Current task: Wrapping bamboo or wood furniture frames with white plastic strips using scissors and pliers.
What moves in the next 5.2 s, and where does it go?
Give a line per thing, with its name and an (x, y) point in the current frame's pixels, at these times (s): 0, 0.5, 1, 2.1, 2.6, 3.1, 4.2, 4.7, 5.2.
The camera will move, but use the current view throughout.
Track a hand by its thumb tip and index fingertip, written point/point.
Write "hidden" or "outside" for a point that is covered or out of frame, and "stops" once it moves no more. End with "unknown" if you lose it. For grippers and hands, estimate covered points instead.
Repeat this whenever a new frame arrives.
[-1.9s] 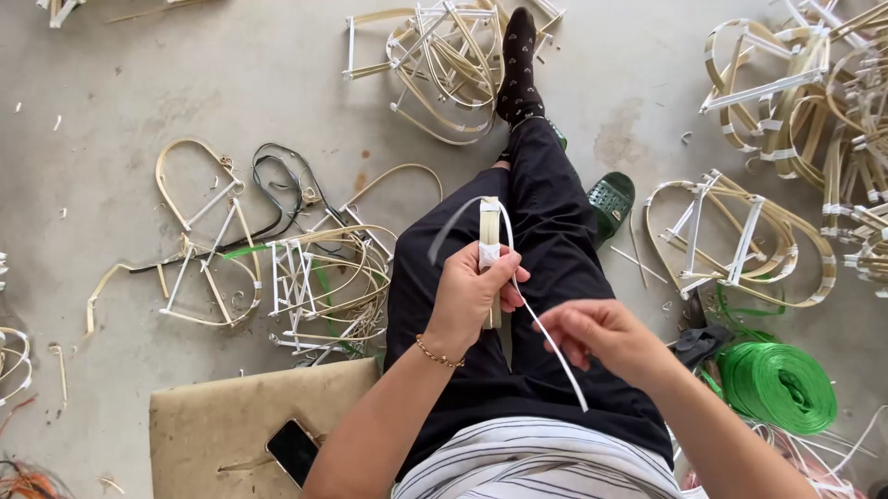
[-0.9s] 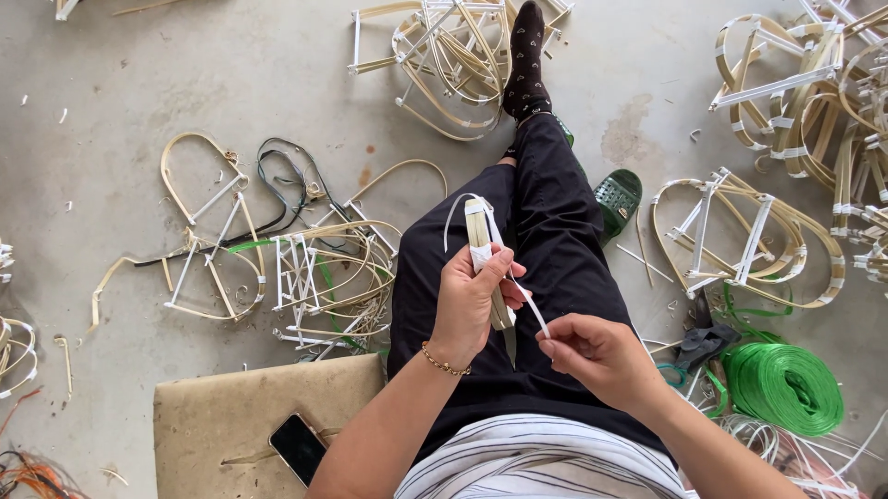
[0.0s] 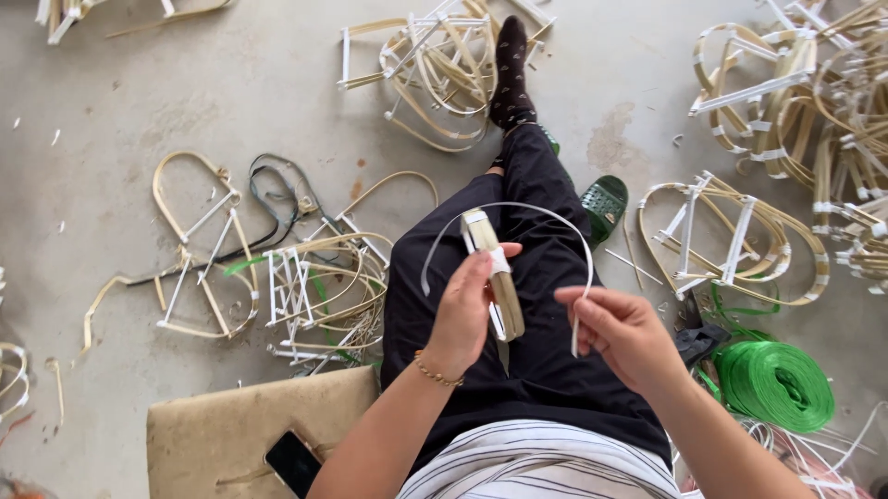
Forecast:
U-shaped bamboo frame with white crossbars: (493, 273) (532, 289) (528, 325) (505, 311) (531, 317) (516, 324) (513, 331) (528, 326) (524, 336)
white plastic strip: (534, 208) (631, 237) (578, 247) (556, 245) (628, 246) (598, 431) (488, 331) (528, 412) (524, 227)
left hand: (484, 257)/(514, 252) (493, 286)/(518, 277) (505, 320)/(502, 332) (484, 299)/(479, 315) (508, 326)/(503, 306) (502, 338)/(502, 311) (484, 339)/(490, 322) (497, 331)/(500, 315) (497, 358)/(496, 324)
right hand: (581, 312)/(557, 306) (595, 268)/(579, 260) (554, 285)/(539, 283) (531, 276)/(519, 275) (577, 268)/(568, 264) (511, 350)/(513, 349) (514, 299)/(526, 301) (497, 383)/(505, 363) (485, 287)/(495, 309)

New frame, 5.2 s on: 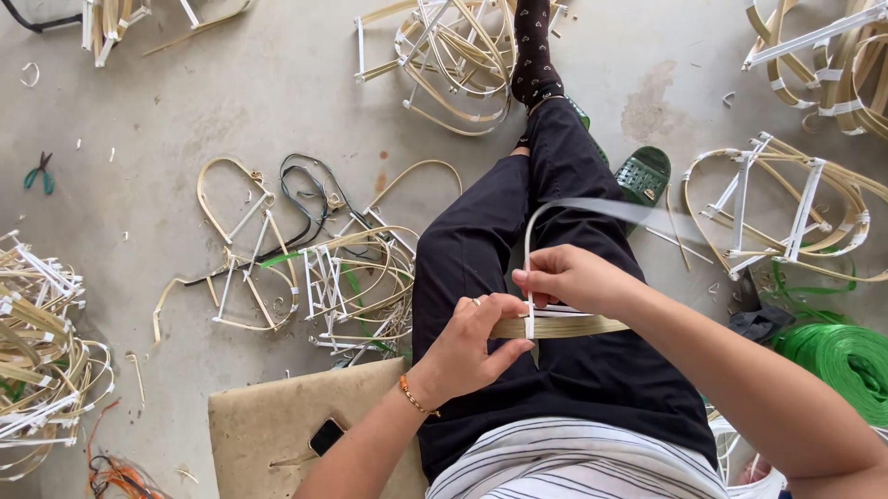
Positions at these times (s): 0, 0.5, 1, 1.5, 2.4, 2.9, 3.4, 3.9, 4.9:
U-shaped bamboo frame with white crossbars: (555, 324) (542, 314) (554, 321) (557, 314) (556, 309) (581, 224) (526, 212) (540, 226) (552, 224)
white plastic strip: (555, 205) (528, 345) (546, 233) (525, 333) (520, 247) (524, 224) (581, 236) (525, 270) (518, 266)
left hand: (528, 347)/(525, 313) (520, 327)/(524, 309) (528, 344)/(527, 316) (520, 325)/(522, 311) (507, 317)/(541, 301) (460, 227)/(469, 220) (490, 256)/(502, 256) (503, 275)/(528, 279) (509, 275)/(536, 277)
right hand: (516, 271)/(529, 293) (550, 346)/(549, 338) (530, 265)/(534, 286) (538, 355)/(528, 349) (516, 281)/(524, 296) (657, 179)/(647, 158) (645, 230)/(632, 251) (533, 264)/(531, 244) (524, 274)/(523, 254)

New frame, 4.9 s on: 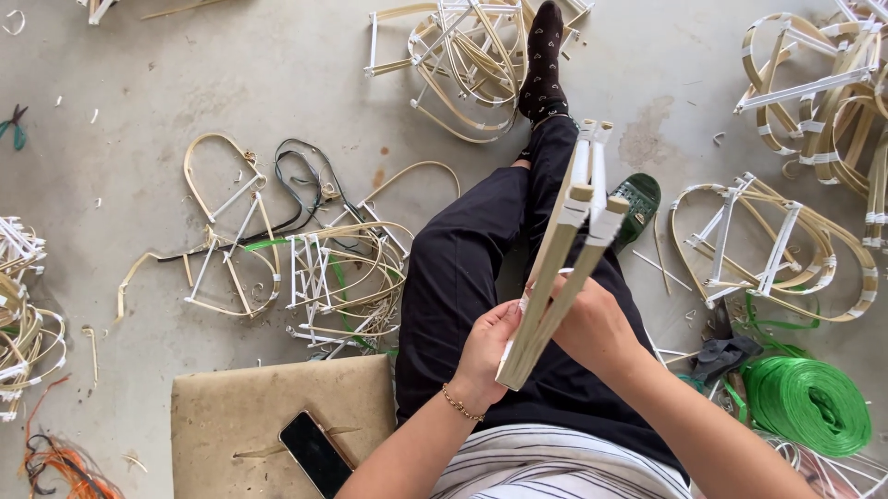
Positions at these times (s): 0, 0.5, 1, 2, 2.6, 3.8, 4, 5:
U-shaped bamboo frame with white crossbars: (562, 256) (577, 262) (648, 287) (464, 232) (444, 244) (494, 267) (558, 234) (586, 326)
white plastic strip: (527, 294) (545, 286) (552, 292) (567, 353) (576, 386) (691, 341) (707, 310) hidden
teal-handled scissors: hidden hidden hidden hidden (687, 400) (639, 364) (662, 341) (709, 344)
left hand: (514, 302)/(541, 307) (515, 301)/(537, 313) (509, 294)/(532, 303) (518, 288)/(531, 285) (526, 300)/(534, 305) (563, 299)/(564, 302) (547, 290)/(538, 262) (506, 276)/(492, 248)
right hand: (532, 303)/(534, 283) (528, 308)/(541, 310) (526, 331)/(531, 318) (605, 360)/(600, 396) (678, 415)/(666, 389) (624, 360)/(633, 329) (664, 354)/(678, 325) (646, 345)/(653, 299)

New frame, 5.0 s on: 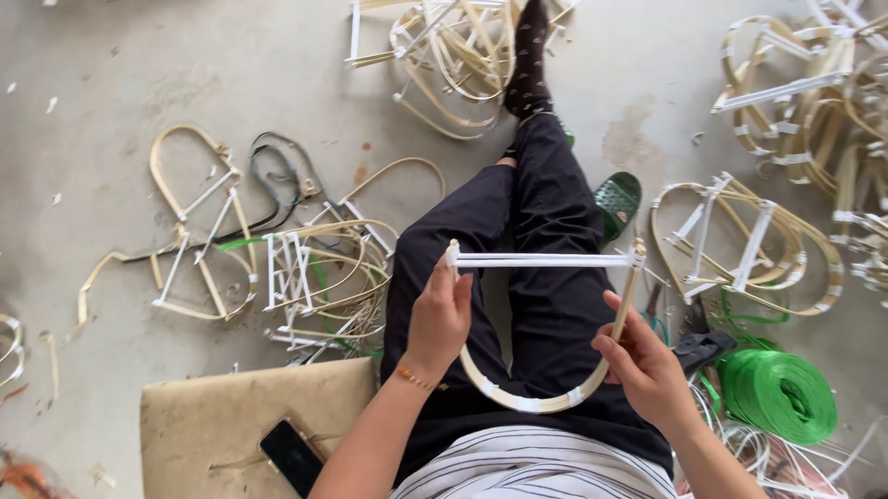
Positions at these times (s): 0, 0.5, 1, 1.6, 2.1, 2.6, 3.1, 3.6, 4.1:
U-shaped bamboo frame with white crossbars: (544, 326) (569, 340) (548, 336) (406, 290) (424, 299) (446, 319) (443, 328) (509, 410) (519, 431)
red-handled cutting pliers: (571, 352) (571, 352) (571, 352) (571, 352) (571, 352) (571, 352) (629, 411) (623, 404) (603, 409)
left hand: (463, 275)/(449, 245) (497, 339)/(499, 311) (441, 299)/(455, 273) (453, 212)/(470, 216) (464, 288)/(470, 295) (487, 303)/(492, 311) (500, 306)/(506, 313) (550, 354)/(562, 337) (542, 349)/(557, 347)
right hand: (602, 344)/(610, 297) (623, 343)/(623, 299) (609, 391)/(615, 342) (625, 404)/(634, 364) (619, 416)/(619, 412) (591, 389)/(604, 366) (652, 446)/(662, 417) (641, 462)/(620, 425) (624, 449)/(620, 427)

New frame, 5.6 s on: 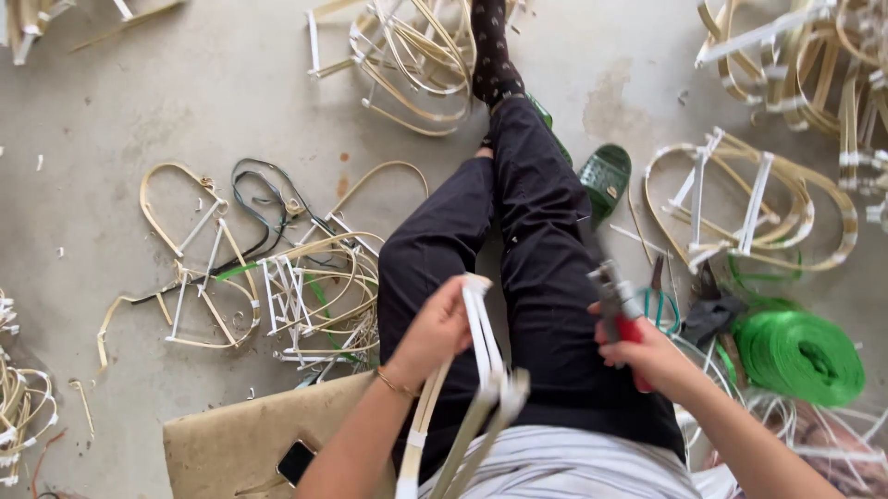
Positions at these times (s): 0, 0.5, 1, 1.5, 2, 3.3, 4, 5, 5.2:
U-shaped bamboo frame with white crossbars: (465, 388) (500, 259) (604, 245) (596, 268) (572, 275) (448, 20) stops
red-handled cutting pliers: (620, 308) (656, 321) hidden hidden hidden hidden hidden hidden hidden
U-shaped bamboo frame with white crossbars: (325, 277) (325, 277) (325, 277) (325, 277) (325, 277) (328, 278) (330, 206) (480, 260) (472, 279)
left hand: (475, 305)/(488, 287) (412, 213)/(414, 191) (525, 296)/(515, 223) (533, 302)/(519, 236) (498, 268)/(497, 219) (378, 288)/(365, 287) (392, 262)/(406, 252) (434, 264)/(437, 240) (433, 267)/(439, 243)
right hand: (608, 351)/(598, 314) (646, 321)/(652, 306) (704, 210)/(642, 229) (694, 231)/(616, 208) (709, 224)/(633, 195) (485, 206)/(481, 194) (572, 231)/(547, 237) (595, 317)/(546, 280) (574, 342)/(531, 303)

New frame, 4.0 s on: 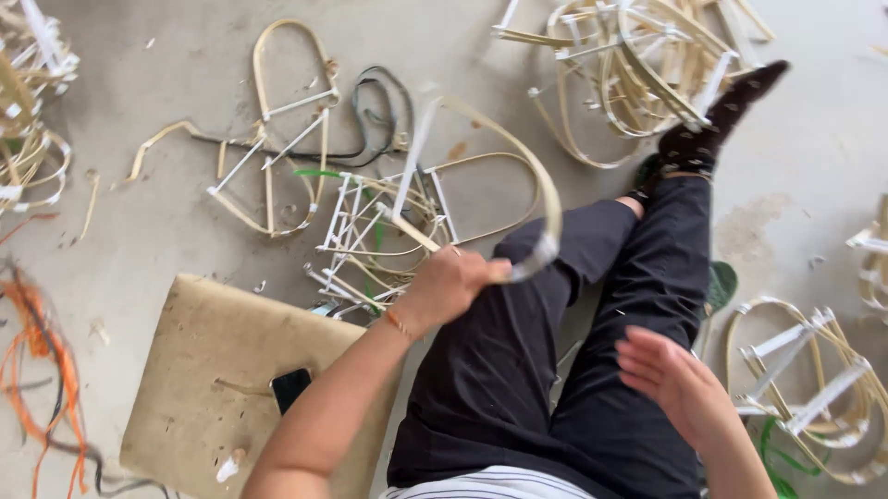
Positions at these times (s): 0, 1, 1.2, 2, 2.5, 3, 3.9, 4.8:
U-shaped bamboo frame with white crossbars: (475, 194) (658, 359) (634, 371) (706, 340) (807, 452) (798, 419) (610, 426) (609, 325)
dark gray cloth: (754, 486) (754, 486) (754, 486) (754, 486) (754, 486) (754, 486) (750, 486) (657, 414)
left hand: (492, 276)/(507, 274) (554, 311)/(559, 287) (551, 313)/(559, 291) (559, 335)/(562, 318) (607, 414)/(611, 387) (585, 413)/(587, 338) (568, 401)/(574, 407) (559, 377)/(568, 366)
right hand: (672, 347)/(634, 334) (747, 481)/(694, 407) (711, 491)/(663, 418) (713, 455)/(711, 419) (718, 457)/(715, 430) (722, 450)/(721, 414) (711, 452)/(725, 450) (626, 369)/(631, 350)

